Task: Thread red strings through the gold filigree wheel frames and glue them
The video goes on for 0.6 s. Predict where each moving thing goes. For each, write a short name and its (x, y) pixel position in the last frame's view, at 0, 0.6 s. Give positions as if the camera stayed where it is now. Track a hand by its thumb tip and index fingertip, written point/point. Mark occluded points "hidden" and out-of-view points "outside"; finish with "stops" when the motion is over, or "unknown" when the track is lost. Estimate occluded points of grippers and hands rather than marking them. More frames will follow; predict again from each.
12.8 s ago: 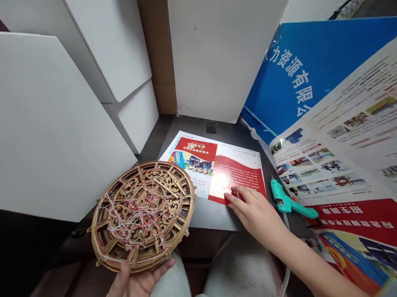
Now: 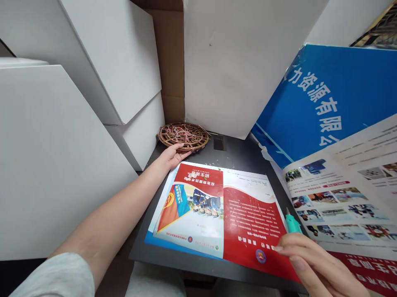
right hand: (290, 261)/(280, 254) (279, 266)/(270, 259)

